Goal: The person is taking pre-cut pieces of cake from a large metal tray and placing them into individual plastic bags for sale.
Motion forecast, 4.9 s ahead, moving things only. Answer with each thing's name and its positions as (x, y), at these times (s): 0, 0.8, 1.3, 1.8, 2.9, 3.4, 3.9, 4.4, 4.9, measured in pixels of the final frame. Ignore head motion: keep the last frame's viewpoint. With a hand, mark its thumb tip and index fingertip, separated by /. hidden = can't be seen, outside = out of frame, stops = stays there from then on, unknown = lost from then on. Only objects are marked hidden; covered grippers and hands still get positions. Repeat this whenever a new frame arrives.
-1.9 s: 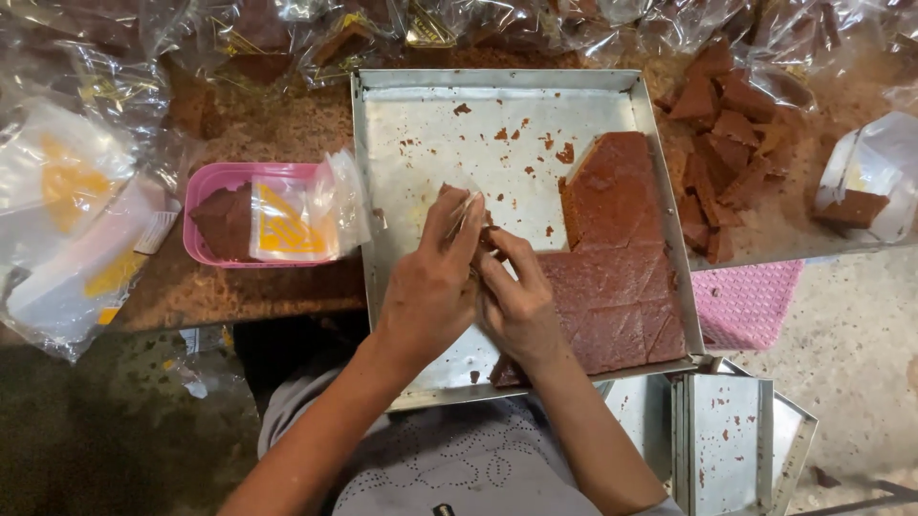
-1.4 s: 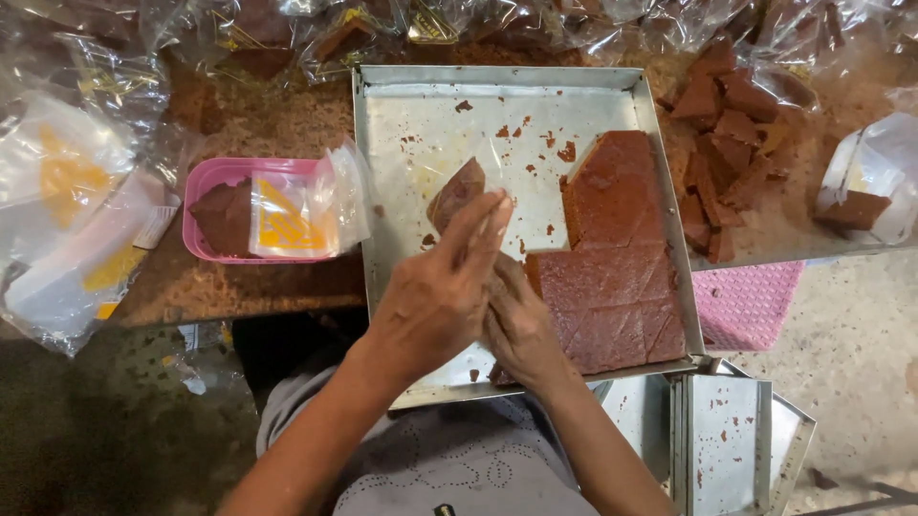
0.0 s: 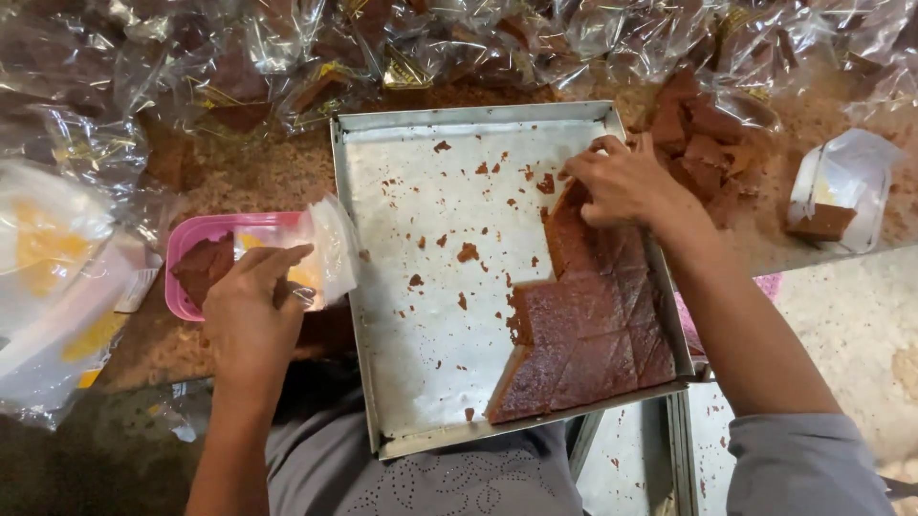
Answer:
triangular brown cake piece: (575, 193) (485, 298) hidden hidden hidden hidden hidden hidden hidden
clear plastic bag with yellow print: (294, 265) (397, 255) hidden hidden hidden hidden hidden hidden hidden
triangular brown cake piece: (587, 187) (587, 187) (587, 187) (594, 191) (410, 255) (540, 307) hidden hidden hidden
clear plastic bag with yellow print: hidden (278, 264) (271, 255) (295, 269) (405, 252) (532, 296) hidden hidden hidden
triangular brown cake piece: (607, 204) (607, 204) (607, 204) (607, 204) (607, 204) (607, 204) (610, 202) (553, 236) (462, 290)
clear plastic bag with yellow print: hidden hidden hidden hidden (267, 277) (257, 268) (294, 265) (315, 237) (379, 260)
left hand: (303, 285)/(308, 258) (446, 306)/(457, 242) (327, 253)/(305, 203) (305, 254)/(269, 252) (452, 311)/(477, 267) (352, 260)/(347, 220) (296, 250)/(274, 251) (350, 289)/(366, 233) (423, 297)/(437, 240)
right hand: (587, 210)/(572, 177) (477, 331)/(474, 287) (623, 99)/(647, 37) (612, 187)/(606, 163) (449, 292)/(449, 281) (564, 292)/(538, 284) (629, 210)/(615, 177) (565, 266)/(556, 218) (467, 318)/(485, 295)

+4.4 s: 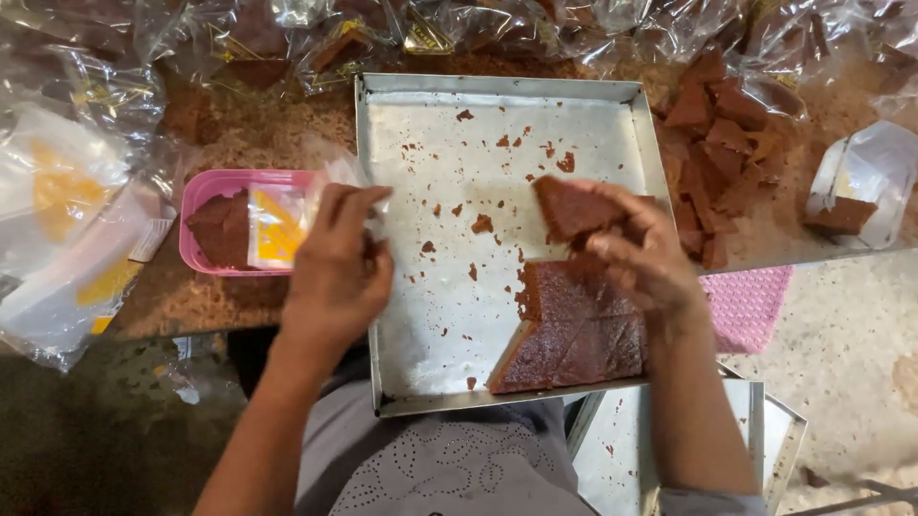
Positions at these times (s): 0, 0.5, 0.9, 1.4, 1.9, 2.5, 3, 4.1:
triangular brown cake piece: (574, 209) (481, 258) (435, 212) hidden hidden hidden hidden hidden
clear plastic bag with yellow print: (337, 193) (402, 218) (437, 219) hidden hidden hidden hidden hidden
triangular brown cake piece: (581, 214) (581, 214) (581, 214) (581, 214) (577, 236) (503, 283) (465, 218) hidden
clear plastic bag with yellow print: hidden (291, 227) (291, 227) (299, 211) (313, 228) (365, 203) (450, 212) hidden
triangular brown cake piece: (611, 230) (611, 230) (611, 230) (611, 230) (611, 230) (611, 230) (611, 230) (598, 249)
clear plastic bag with yellow print: hidden hidden hidden hidden hidden hidden (289, 231) (311, 226)
left hand: (367, 251)/(386, 194) (440, 262)/(459, 204) (494, 281)/(519, 250) (334, 214)/(298, 168) (313, 219)/(306, 213) (416, 266)/(429, 209) (475, 282)/(504, 225) (328, 217)/(298, 211)
right hand: (585, 240)/(578, 192) (483, 286)/(503, 263) (466, 278)/(466, 264) (699, 100)/(757, 7) (592, 241)/(575, 217) (537, 297)/(530, 258) (485, 271)/(487, 261) (613, 262)/(599, 227)

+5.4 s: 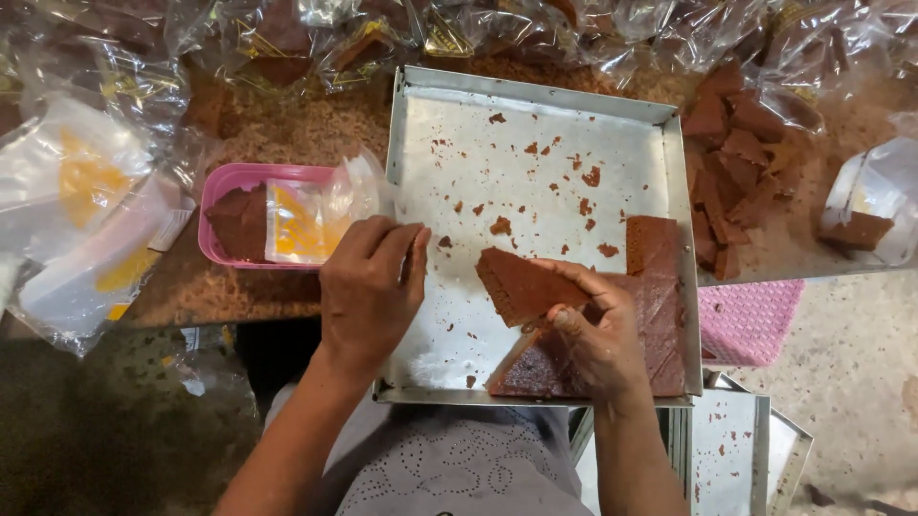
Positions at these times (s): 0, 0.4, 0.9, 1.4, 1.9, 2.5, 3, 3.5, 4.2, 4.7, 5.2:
triangular brown cake piece: (522, 285) (516, 281) (468, 225) (612, 378) hidden hidden hidden hidden hidden hidden hidden
clear plastic bag with yellow print: (366, 201) (419, 237) (460, 228) (608, 363) hidden hidden hidden hidden hidden hidden hidden
triangular brown cake piece: (647, 239) (647, 239) (647, 239) (647, 239) (627, 249) (624, 253) (493, 232) (587, 364) hidden hidden hidden
clear plastic bag with yellow print: hidden (315, 224) (315, 224) (309, 209) (333, 226) (341, 209) (483, 232) (583, 350) hidden hidden hidden
triangular brown cake piece: (664, 262) (664, 262) (664, 262) (664, 262) (664, 262) (664, 262) (664, 262) (664, 262) (657, 266) (575, 273) (510, 270)
clear plastic bag with yellow print: hidden hidden hidden hidden hidden hidden (311, 227) (311, 227) (334, 227) (330, 222) (443, 215)
left hand: (421, 240)/(427, 229) (470, 292)/(493, 224) (485, 301)/(514, 238) (372, 211)/(347, 163) (345, 214)/(317, 210) (346, 244)/(362, 227) (495, 302)/(519, 241) (425, 246)/(429, 208) (343, 214)/(332, 212) (326, 248)/(341, 209) (468, 300)/(495, 224)
right hand: (545, 306)/(540, 261) (499, 305)/(518, 262) (482, 299)/(477, 291) (604, 326)/(598, 330) (650, 269)/(613, 221) (654, 269)/(647, 218) (507, 275)/(516, 267) (597, 332)/(576, 327) (684, 271)/(679, 250) (594, 278)/(590, 248) (492, 289)/(513, 271)

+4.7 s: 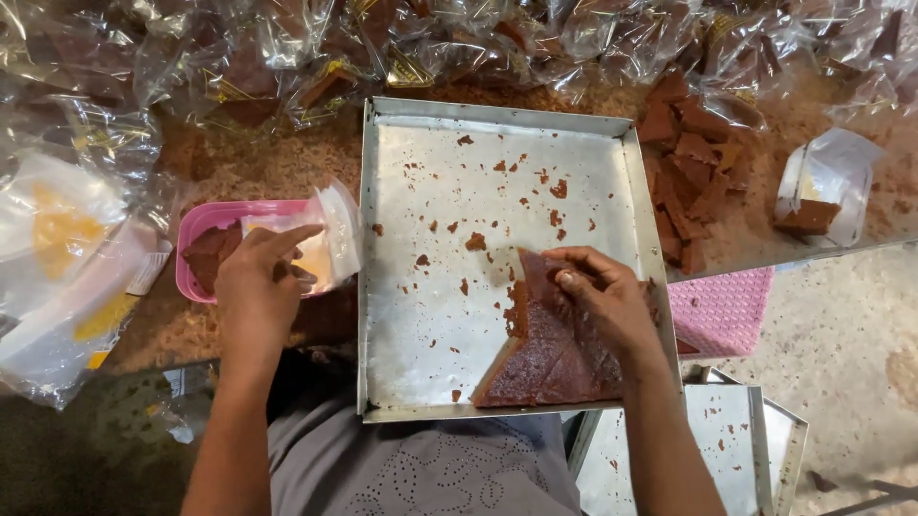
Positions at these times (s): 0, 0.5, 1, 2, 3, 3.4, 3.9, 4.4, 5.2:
triangular brown cake piece: (545, 277) (481, 279) (422, 265) hidden hidden hidden hidden hidden hidden
clear plastic bag with yellow print: (301, 248) (402, 229) (429, 270) hidden hidden hidden hidden hidden hidden
triangular brown cake piece: hidden hidden hidden (535, 306) (484, 302) (459, 286) (461, 289) (481, 288) (456, 251)
clear plastic bag with yellow print: hidden (282, 252) (282, 252) (301, 250) (330, 230) (333, 214) (388, 202) (415, 222) (460, 257)
left hand: (301, 275)/(313, 235) (439, 310)/(457, 235) (489, 343)/(519, 298) (292, 247)/(300, 233) (387, 278)/(409, 242) (372, 256)/(389, 228) (399, 270)/(420, 231) (442, 298)/(460, 242) (504, 325)/(517, 313)
right hand: (561, 279)/(555, 251) (463, 298)/(481, 279) (459, 301)/(445, 277) (548, 316)/(523, 287) (526, 305)/(522, 269) (487, 307)/(471, 275) (480, 312)/(470, 283) (475, 298)/(482, 277) (450, 283)/(437, 261)

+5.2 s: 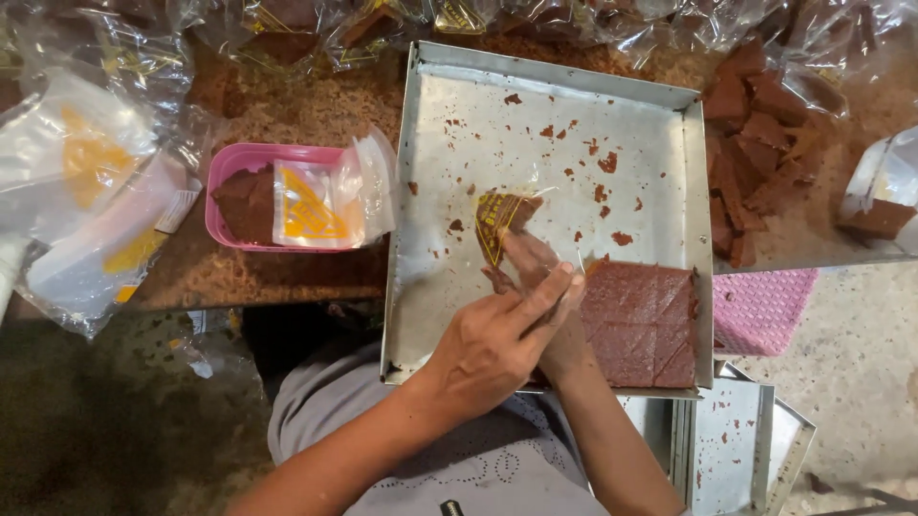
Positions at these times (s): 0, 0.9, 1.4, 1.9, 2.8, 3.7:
triangular brown cake piece: (503, 221) (658, 94) hidden hidden hidden hidden
clear plastic bag with yellow print: (516, 229) (672, 94) hidden hidden hidden hidden
triangular brown cake piece: (610, 287) (610, 287) (591, 293) (605, 246) (488, 207) hidden
clear plastic bag with yellow print: (323, 202) (323, 184) (339, 206) (361, 181) (495, 203) hidden
left hand: (554, 307)/(569, 296) (355, 194)/(323, 138) (329, 194)/(331, 184) (375, 221)/(398, 183) (524, 274)/(567, 243) (403, 361)/(362, 364)
right hand: (497, 255)/(484, 230) (715, 178)/(707, 178) (605, 312)/(586, 282) (592, 275)/(594, 227) (522, 261)/(519, 238) (770, 274)/(782, 248)

